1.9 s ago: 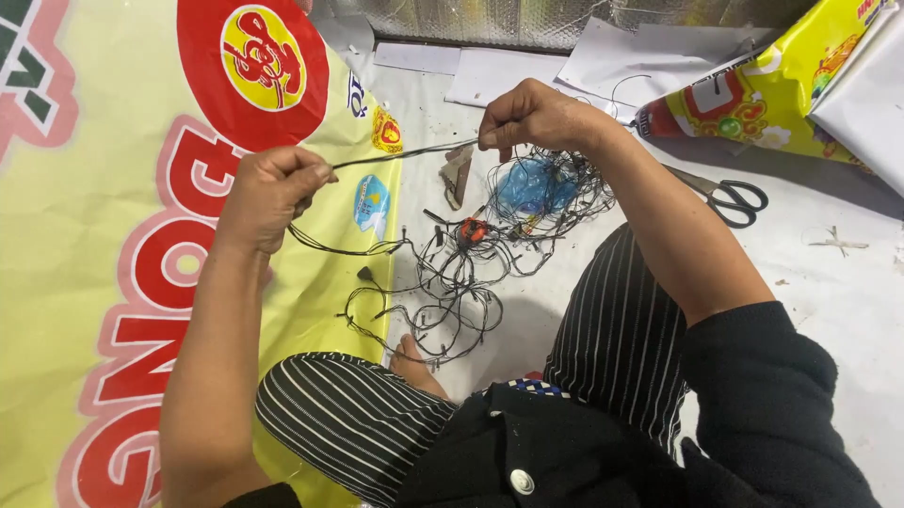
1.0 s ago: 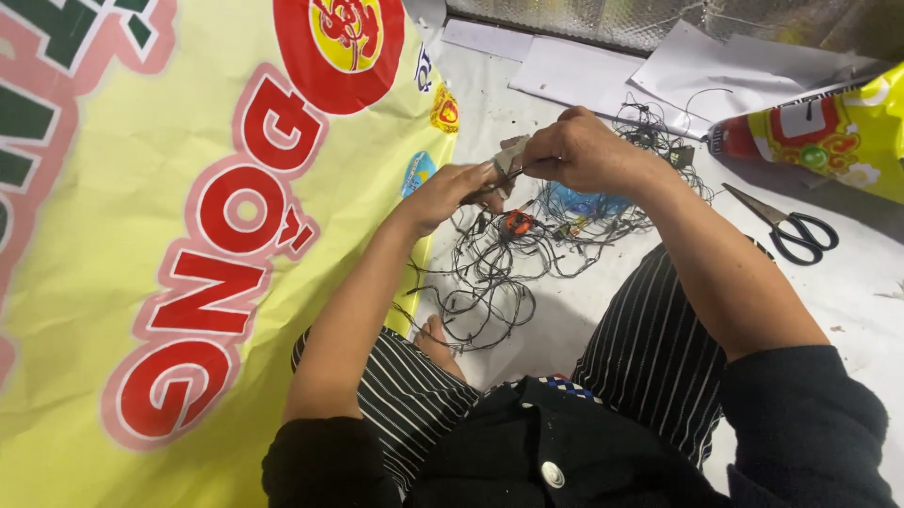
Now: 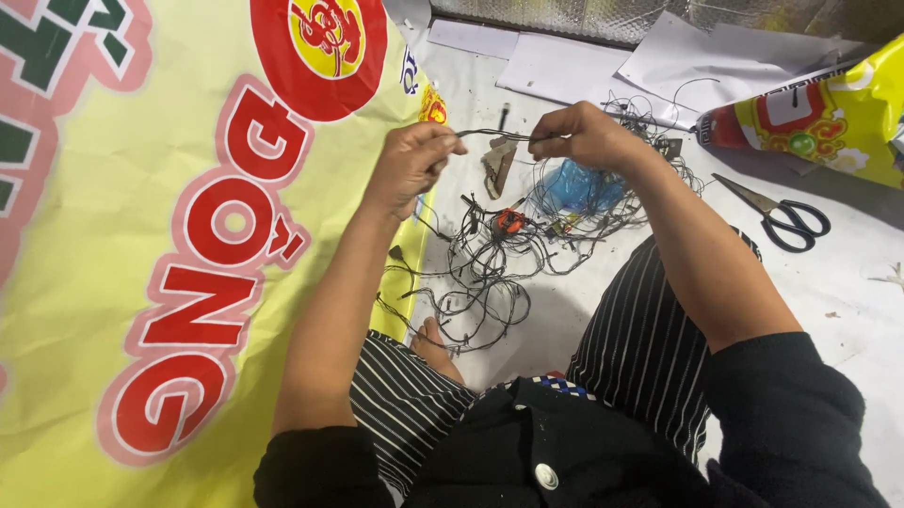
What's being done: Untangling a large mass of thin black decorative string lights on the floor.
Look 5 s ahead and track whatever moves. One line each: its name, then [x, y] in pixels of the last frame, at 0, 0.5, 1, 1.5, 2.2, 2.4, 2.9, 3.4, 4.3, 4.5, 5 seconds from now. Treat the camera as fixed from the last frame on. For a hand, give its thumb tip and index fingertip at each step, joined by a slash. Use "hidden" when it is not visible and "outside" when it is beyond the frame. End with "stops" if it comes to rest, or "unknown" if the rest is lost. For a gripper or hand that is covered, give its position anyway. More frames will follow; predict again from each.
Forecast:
tangled black string lights: [520, 229] [519, 228] [528, 229] [539, 229] [556, 228] [555, 230] [544, 235] [529, 238] stops
left hand: [454, 142]/[461, 146] [420, 132]/[426, 138] [438, 150]/[444, 158] [430, 174]/[434, 170] [478, 188]/[482, 185] [480, 188]/[485, 189] [496, 192]/[501, 191] [498, 187]/[502, 188] [467, 159]/[499, 182] [475, 167]/[492, 186] [479, 179]/[484, 184]
right hand: [537, 153]/[531, 150] [570, 133]/[564, 123] [627, 113]/[624, 107] [631, 131]/[624, 126] [711, 75]/[706, 62] [694, 91]/[690, 82] [672, 161]/[640, 118] [510, 183]/[503, 179] [597, 93]/[598, 96] [599, 93]/[599, 95] [606, 99]/[606, 102]

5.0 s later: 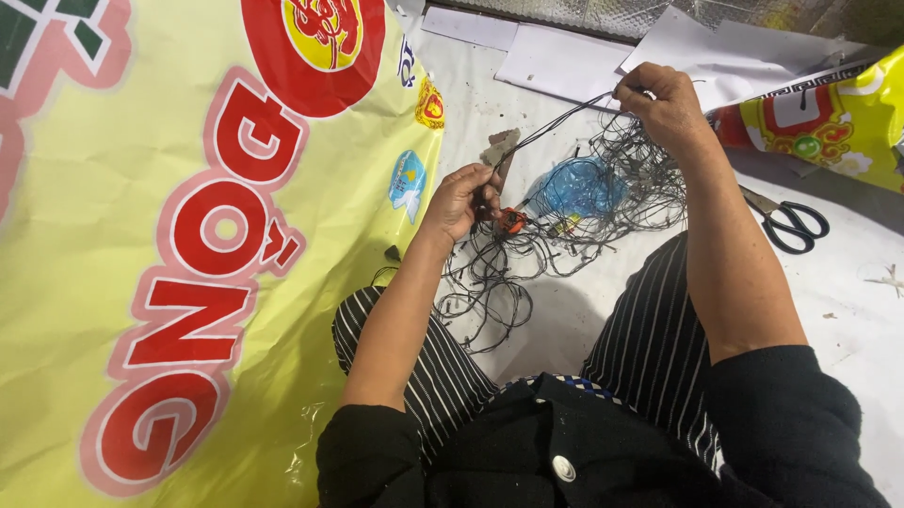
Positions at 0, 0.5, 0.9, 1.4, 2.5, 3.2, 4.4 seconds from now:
tangled black string lights: [534, 229] [535, 230] [537, 228] [536, 226] [540, 229] [552, 226] [554, 241]
left hand: [487, 172]/[492, 178] [489, 178]/[494, 178] [497, 178]/[499, 182] [485, 169]/[494, 174] [485, 159]/[487, 164] [403, 150]/[407, 153] [394, 174]/[397, 178]
right hand: [619, 91]/[618, 94] [607, 123]/[606, 120] [535, 165]/[523, 156] [519, 160]/[508, 163] [526, 157]/[523, 153] [685, 291]/[686, 286] [670, 210]/[677, 210]

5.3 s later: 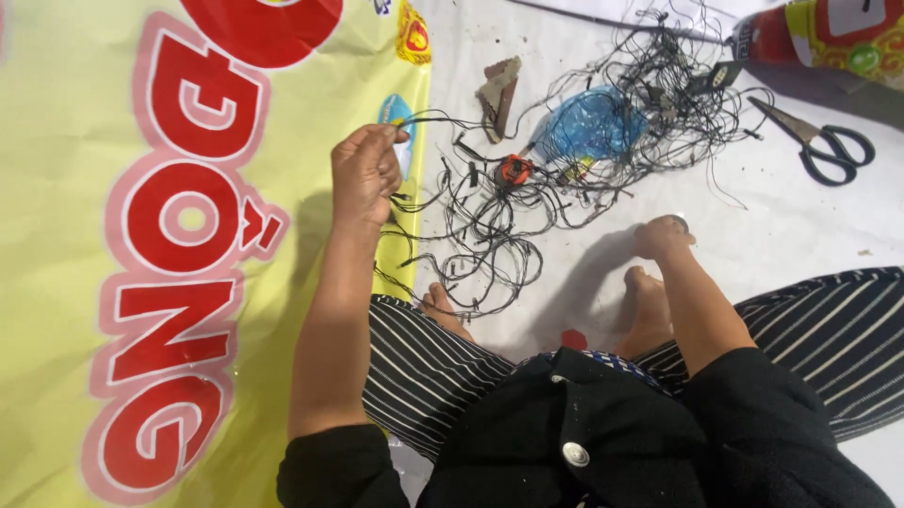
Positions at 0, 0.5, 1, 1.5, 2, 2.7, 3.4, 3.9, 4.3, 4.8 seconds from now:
tangled black string lights: [544, 181] [538, 179] [531, 192] [543, 196] [539, 194] [537, 208] [547, 206] [550, 199] stops
roll of black electrical tape: [675, 226] [636, 205] [540, 156] [502, 153] [485, 176] [502, 177] [507, 184] [509, 204] [503, 207] [495, 218]
left hand: [388, 129]/[398, 134] [417, 133]/[425, 135] [450, 133]/[450, 117] [506, 170]/[501, 140] [485, 154]/[499, 146] [491, 166]/[508, 141] [500, 180]/[512, 158] [500, 199]/[516, 174] [498, 197]/[511, 163] [489, 204]/[503, 177]
right hand: [645, 244]/[644, 233] [608, 224]/[613, 216] [558, 144]/[546, 117] [533, 162]/[521, 110] [499, 215]/[499, 153] [525, 152]/[523, 153] [527, 135]/[532, 137] [529, 132]/[535, 135] [543, 126]/[547, 134] [546, 139]/[548, 153]

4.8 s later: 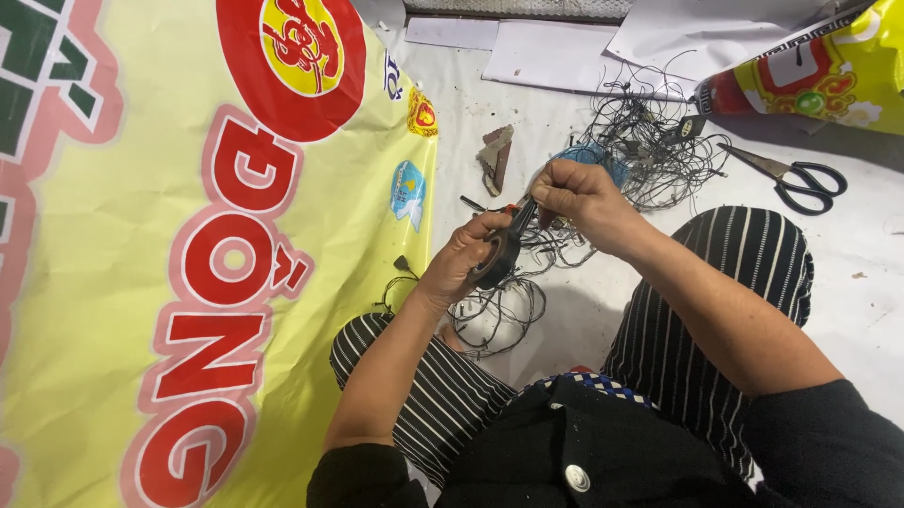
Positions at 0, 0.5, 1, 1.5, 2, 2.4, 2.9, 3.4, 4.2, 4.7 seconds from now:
left hand: [490, 248]/[502, 224] [494, 246]/[506, 222] [500, 254]/[514, 233] [502, 257]/[517, 235] [500, 247]/[510, 225] [498, 243]/[507, 223] [500, 238]/[508, 218] [504, 237]/[513, 218] [505, 241]/[513, 219] [502, 234]/[508, 212]
right hand: [535, 191]/[538, 203] [547, 194]/[547, 210] [531, 220]/[509, 208] [526, 237]/[519, 224] [526, 233]/[519, 224] [526, 231]/[517, 221] [528, 222]/[520, 218] [525, 212]/[525, 212] [530, 226]/[519, 218] [524, 219]/[521, 216]

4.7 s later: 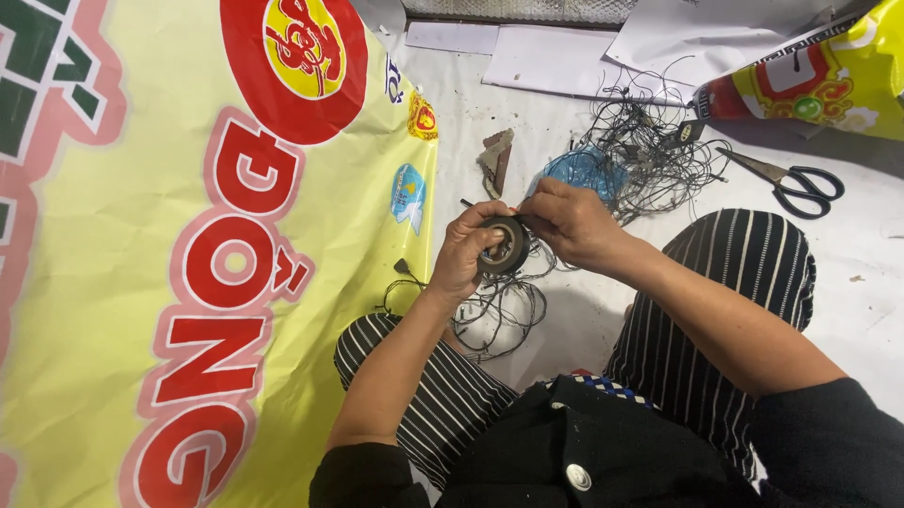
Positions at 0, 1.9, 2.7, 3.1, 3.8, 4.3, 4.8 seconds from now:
tangled black string lights: [542, 251] [542, 234] [534, 236] [534, 238] [529, 257] [533, 236] [541, 243]
short strip of black tape: hidden hidden hidden hidden hidden [470, 191] [509, 212]
left hand: [502, 235]/[508, 214] [482, 204]/[483, 166] [452, 198]/[454, 177] [468, 207]/[481, 198] [502, 226]/[501, 217] [472, 203]/[474, 203] [517, 231]/[510, 229]
right hand: [525, 220]/[521, 217] [876, 177]/[879, 181] [698, 214]/[698, 204] [520, 187]/[502, 122] [501, 229]/[491, 200] [506, 247]/[506, 163] [515, 224]/[511, 213]

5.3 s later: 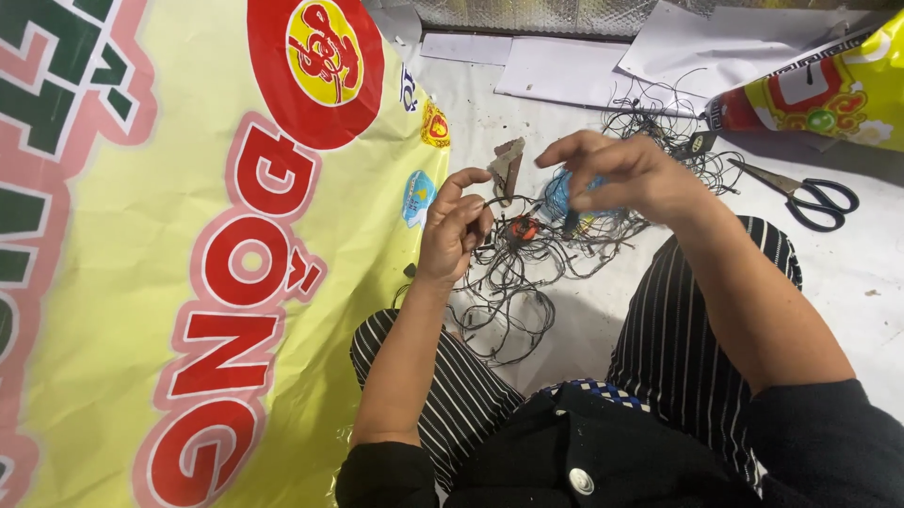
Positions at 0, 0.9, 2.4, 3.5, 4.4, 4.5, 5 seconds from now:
short strip of black tape: [571, 222] [552, 216] [575, 189] [556, 204] [549, 167] stops
left hand: [478, 203]/[485, 176] [478, 202]/[500, 188] [512, 187]/[521, 186] [511, 177]/[523, 188] [504, 158]/[517, 159] [502, 157]/[516, 150] [518, 164]/[526, 168]
right hand: [572, 202]/[570, 209] [549, 202]/[548, 209] [586, 177]/[581, 180] [560, 189]/[555, 194] [554, 156]/[549, 152] [553, 157]/[548, 153] [559, 156]/[560, 158]

